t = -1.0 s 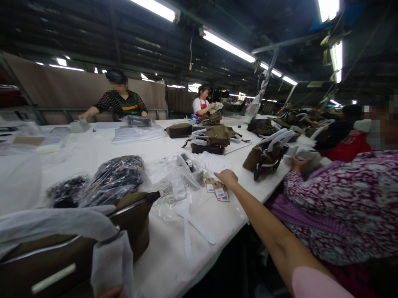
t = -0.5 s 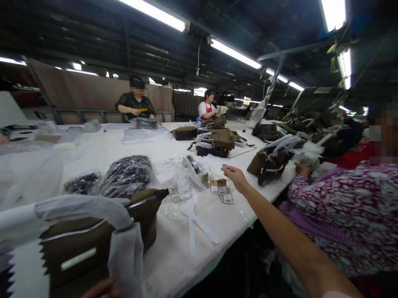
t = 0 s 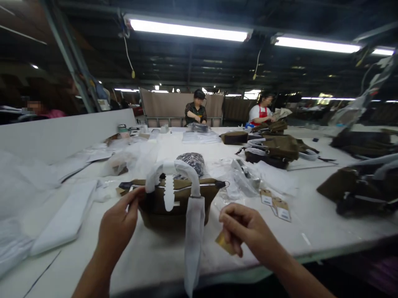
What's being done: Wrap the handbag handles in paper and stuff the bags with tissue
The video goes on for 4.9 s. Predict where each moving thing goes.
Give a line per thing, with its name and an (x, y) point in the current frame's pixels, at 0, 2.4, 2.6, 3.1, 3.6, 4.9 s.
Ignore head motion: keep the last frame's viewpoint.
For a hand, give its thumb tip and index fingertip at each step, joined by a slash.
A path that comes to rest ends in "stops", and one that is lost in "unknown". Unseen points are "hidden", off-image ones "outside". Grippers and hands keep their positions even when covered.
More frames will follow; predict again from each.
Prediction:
olive handbag with wrapped handles: (173, 204) (159, 207) (159, 210) (156, 210) stops
brown barcode hang tag: (225, 242) (180, 231) (175, 239) (166, 230) (156, 233) (151, 238)
left hand: (138, 196)/(142, 187) (153, 220)/(153, 212) (156, 217)/(157, 212) (158, 221)/(163, 216) (154, 221)/(159, 215) (148, 225)/(157, 224)
right hand: (223, 214)/(225, 222) (172, 215)/(167, 215) (171, 223)/(164, 223) (174, 215)/(168, 218) (167, 212)/(163, 213) (163, 217)/(155, 219)

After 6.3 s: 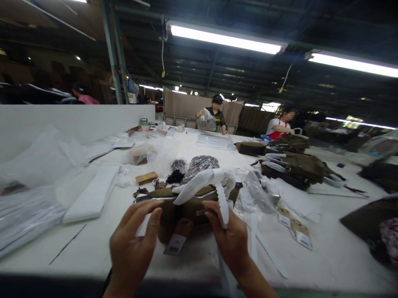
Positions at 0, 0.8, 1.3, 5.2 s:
olive handbag with wrapped handles: (187, 211) (210, 234) (208, 215) (291, 141)
left hand: (159, 211)/(163, 205) (169, 196)/(163, 206) (205, 198)/(207, 188) (218, 165)/(210, 143)
right hand: (208, 214)/(204, 205) (236, 198)/(239, 189) (216, 195)/(214, 182) (310, 157)/(312, 156)

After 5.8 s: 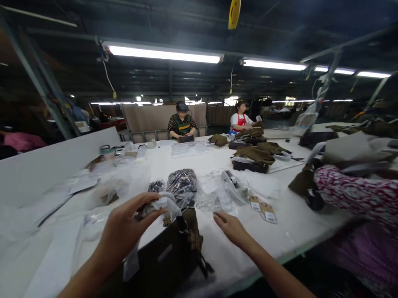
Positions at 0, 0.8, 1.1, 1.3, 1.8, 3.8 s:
olive handbag with wrapped handles: (165, 252) (166, 259) (167, 262) (168, 262) (156, 285) (169, 276)
left hand: (164, 209)/(157, 199) (150, 231)/(152, 221) (157, 228)/(153, 207) (155, 245)/(158, 240) (159, 293)/(166, 267) outside
right hand: (212, 216)/(213, 217) (177, 236)/(179, 204) (178, 226)/(173, 227) (189, 235)/(185, 231) (180, 259)/(179, 245) unknown

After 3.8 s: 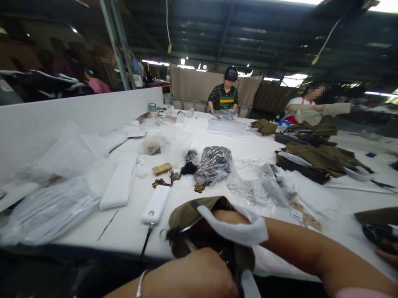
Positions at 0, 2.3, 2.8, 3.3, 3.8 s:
olive handbag with wrapped handles: (208, 236) (218, 230) (207, 228) (218, 227) (218, 227)
left hand: (224, 296)/outside (224, 265)/(238, 248) (162, 168)/(163, 167) (147, 197)/(149, 193) outside

